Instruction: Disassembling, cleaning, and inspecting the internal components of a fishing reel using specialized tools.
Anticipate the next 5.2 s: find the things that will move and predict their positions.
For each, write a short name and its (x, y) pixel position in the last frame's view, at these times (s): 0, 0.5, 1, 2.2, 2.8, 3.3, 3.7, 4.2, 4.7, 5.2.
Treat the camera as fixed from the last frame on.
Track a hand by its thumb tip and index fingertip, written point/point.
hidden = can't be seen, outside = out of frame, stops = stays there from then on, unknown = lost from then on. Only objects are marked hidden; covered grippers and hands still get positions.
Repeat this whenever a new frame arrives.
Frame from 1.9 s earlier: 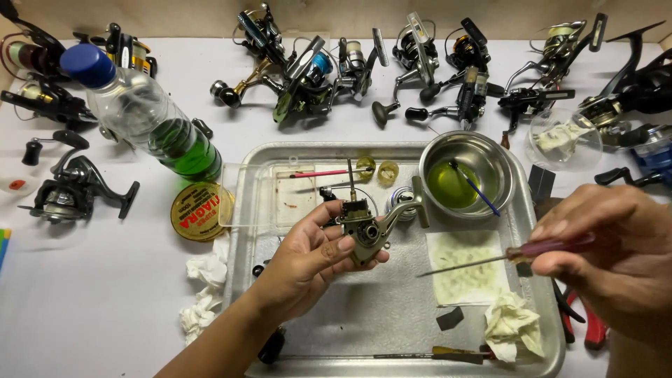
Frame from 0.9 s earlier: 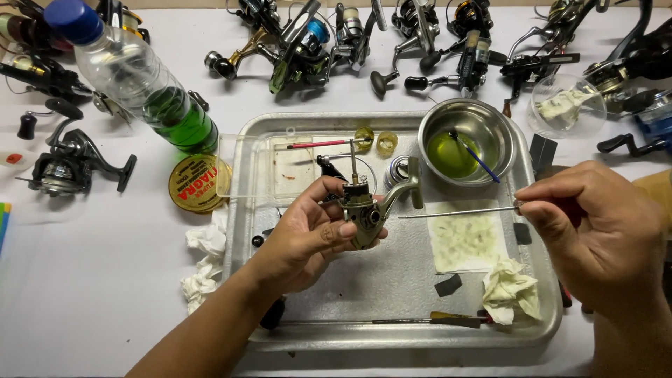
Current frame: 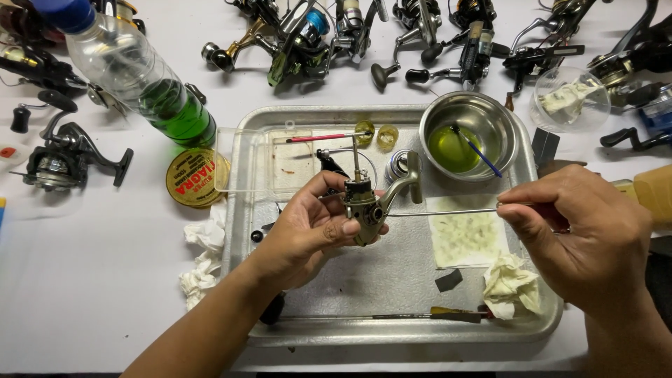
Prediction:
silver spinning reel body: (366, 212) (366, 210) (365, 209) (364, 208) (364, 207) (366, 208) (360, 201) (342, 188) stops
short red-handled screwdriver: (496, 211) (486, 211) (485, 219) (490, 224) (486, 226) (482, 226) (490, 215) (447, 276) (449, 291) (440, 288)
left hand: (354, 227)/(348, 193) (354, 228)/(348, 193) (354, 229)/(348, 192) (353, 228)/(346, 198) (353, 230)/(344, 198) (354, 228)/(345, 199) (347, 217)/(345, 189) (328, 202)/(329, 177) stops
right hand: (501, 207)/(504, 205) (490, 220)/(507, 201) (481, 229)/(499, 217) (477, 235)/(497, 224) (474, 240)/(492, 222) (478, 232)/(497, 229) (482, 227)/(509, 212) (455, 283)/(460, 269) (469, 307)/(465, 304) (502, 313)/(481, 297)

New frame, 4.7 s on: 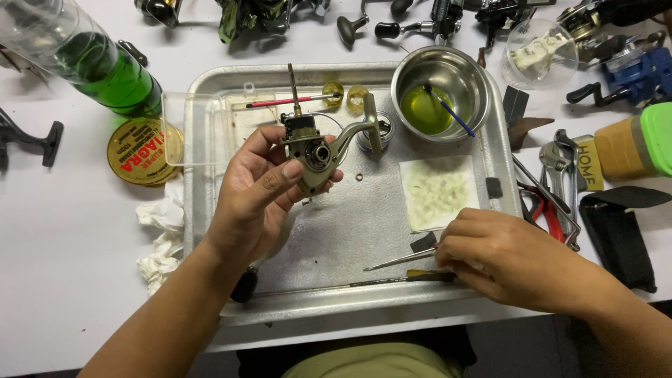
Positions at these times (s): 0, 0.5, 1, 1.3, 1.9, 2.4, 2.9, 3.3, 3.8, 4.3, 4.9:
silver spinning reel body: (313, 153) (313, 153) (314, 152) (314, 155) (316, 157) (318, 156) (324, 163) (331, 167) (334, 170) stops
long screwdriver with clear and red handle: (430, 277) (430, 277) (469, 267) (508, 258) (543, 286) (521, 257) (501, 199) (494, 207) (486, 207) (494, 211) (496, 210)
left hand: (297, 168)/(297, 141) (296, 166)/(296, 139) (295, 167)/(293, 139) (296, 169)/(300, 139) (297, 170)/(297, 141) (298, 171)/(310, 137) (308, 179)/(319, 143) (315, 184)/(320, 148) (318, 186)/(319, 149) (328, 192)/(320, 156) (326, 196)/(318, 158)
right hand: (445, 266)/(442, 265) (476, 269)/(455, 256) (483, 283)/(468, 267) (487, 279)/(478, 263) (496, 291)/(498, 273) (526, 248)/(510, 244) (555, 212)/(544, 186) (545, 216)/(535, 191) (539, 221)/(524, 192) (506, 232)/(525, 189) (518, 216)/(539, 194)

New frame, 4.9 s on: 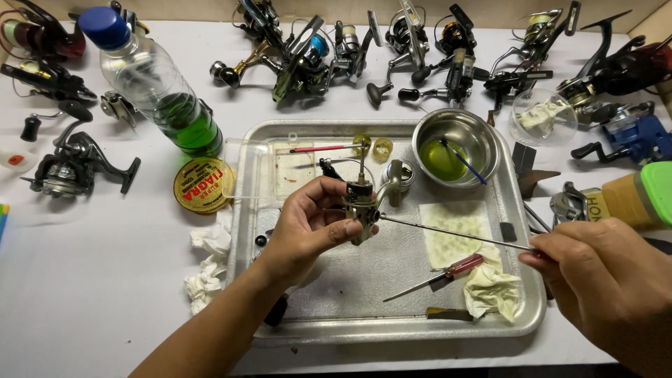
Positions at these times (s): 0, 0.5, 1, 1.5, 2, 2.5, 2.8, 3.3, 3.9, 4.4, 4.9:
silver spinning reel body: (363, 211) (365, 214) (368, 215) (371, 215) (372, 213) (325, 180) (328, 184) (328, 187) stops
long screwdriver with clear and red handle: (499, 243) (498, 241) (491, 250) (489, 257) (475, 255) (427, 259) (401, 270) (377, 275) stops
tiny metal screw: hidden hidden hidden hidden hidden (344, 229) (344, 229) (344, 229) (341, 230) (361, 239) (395, 238)
left hand: (357, 230)/(350, 198) (359, 233)/(351, 201) (365, 242)/(356, 206) (367, 241)/(357, 205) (368, 242)/(358, 205) (316, 195)/(310, 171) (318, 196)/(313, 172) (317, 199)/(301, 184) (321, 202)/(305, 191) stops
right hand: (524, 256)/(541, 236) (524, 256)/(542, 237) (511, 265)/(507, 251) (495, 268)/(470, 251) (498, 268)/(469, 253) (454, 270)/(440, 257) (427, 272)/(419, 266) (377, 242)/(375, 236) (350, 230)/(357, 223) (371, 240)/(375, 237) (412, 239)/(413, 241)

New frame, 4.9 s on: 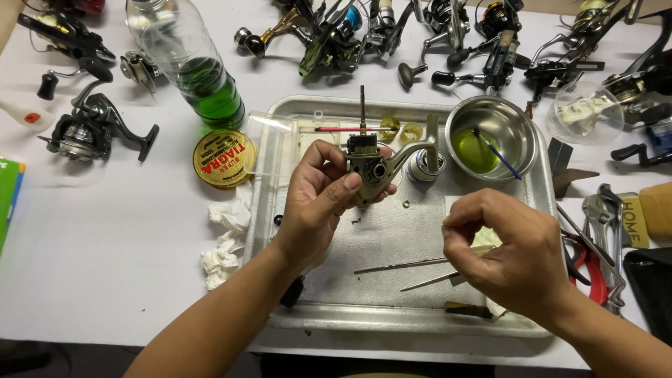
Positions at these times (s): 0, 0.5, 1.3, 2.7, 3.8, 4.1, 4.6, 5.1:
silver spinning reel body: (372, 169) (380, 180) (398, 193) (394, 187) (375, 178) (377, 183) (381, 185) (384, 190)
long screwdriver with clear and red handle: (436, 260) (436, 260) (436, 260) (436, 260) (442, 261) (440, 261) (496, 248) (524, 222)
tiny metal screw: (444, 226) (450, 228) (407, 215) (404, 201) hidden hidden hidden hidden
left hand: (357, 180)/(343, 168) (366, 193)/(347, 187) (394, 223)/(369, 213) (399, 220)/(376, 210) (373, 200)/(343, 196) (376, 207)/(349, 198) (380, 210)/(354, 201) (382, 214)/(358, 205)
right hand: (448, 229)/(450, 230) (456, 227)/(460, 232) (412, 217)/(447, 217) (409, 204)/(446, 223) (476, 254)/(472, 245) (463, 256)/(471, 249) (536, 257)/(524, 236) (567, 240)/(569, 219)

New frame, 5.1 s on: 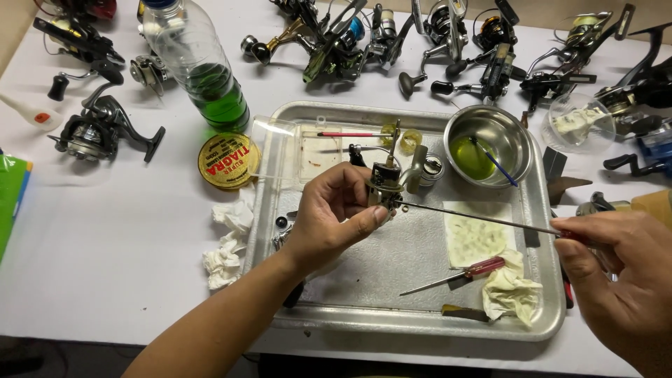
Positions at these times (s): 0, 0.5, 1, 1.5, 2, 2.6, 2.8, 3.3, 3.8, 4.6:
silver spinning reel body: (385, 191) (388, 192) (392, 193) (395, 195) (397, 196) (399, 197) (398, 197) (397, 195) (398, 194) (395, 189)
long screwdriver with clear and red handle: (520, 226) (518, 226) (527, 238) (529, 248) (531, 250) (528, 249) (529, 247) (526, 247) (530, 247) (530, 241)
left hand: (384, 214)/(360, 205) (387, 214)/(362, 206) (392, 218)/(368, 208) (395, 222)/(372, 212) (397, 222)/(376, 213) (396, 225)/(377, 214) (397, 225)/(377, 214) (395, 222)/(376, 213) (396, 222)/(376, 213) (390, 216)/(378, 178)
right hand: (561, 242)/(563, 222) (559, 239)/(557, 220) (570, 262)/(577, 233) (576, 264)/(563, 243) (571, 263)/(559, 258) (570, 258)/(556, 265) (556, 266)/(574, 245) (551, 265)/(551, 244) (561, 264)/(573, 243) (562, 262)/(583, 231)

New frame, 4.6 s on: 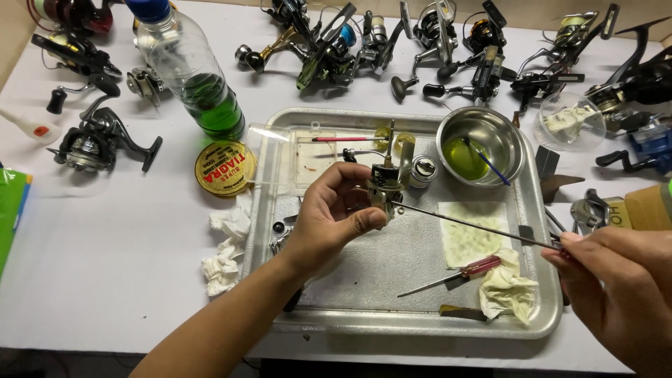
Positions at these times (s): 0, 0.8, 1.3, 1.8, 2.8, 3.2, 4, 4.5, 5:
silver spinning reel body: (386, 191) (385, 188) (389, 194) (386, 190) (386, 189) (385, 188) (327, 155) (323, 156) (331, 163)
long screwdriver with clear and red handle: (519, 238) (519, 240) (521, 245) (517, 241) (511, 244) (502, 242) (467, 232) (385, 279) (356, 261)
left hand: (382, 218)/(371, 181) (383, 219)/(374, 179) (387, 224)/(378, 185) (384, 220)/(374, 182) (382, 218)/(375, 182) (383, 219)/(375, 182) (332, 178)/(312, 162) (315, 176)/(302, 151) (323, 180)/(312, 155)
right hand: (552, 258)/(571, 227) (552, 257)/(566, 241) (565, 253)/(563, 252) (553, 259)/(551, 243) (534, 265)/(542, 246) (532, 262)/(515, 235) (488, 250)/(477, 233) (384, 248)/(401, 260) (353, 222)/(364, 237)

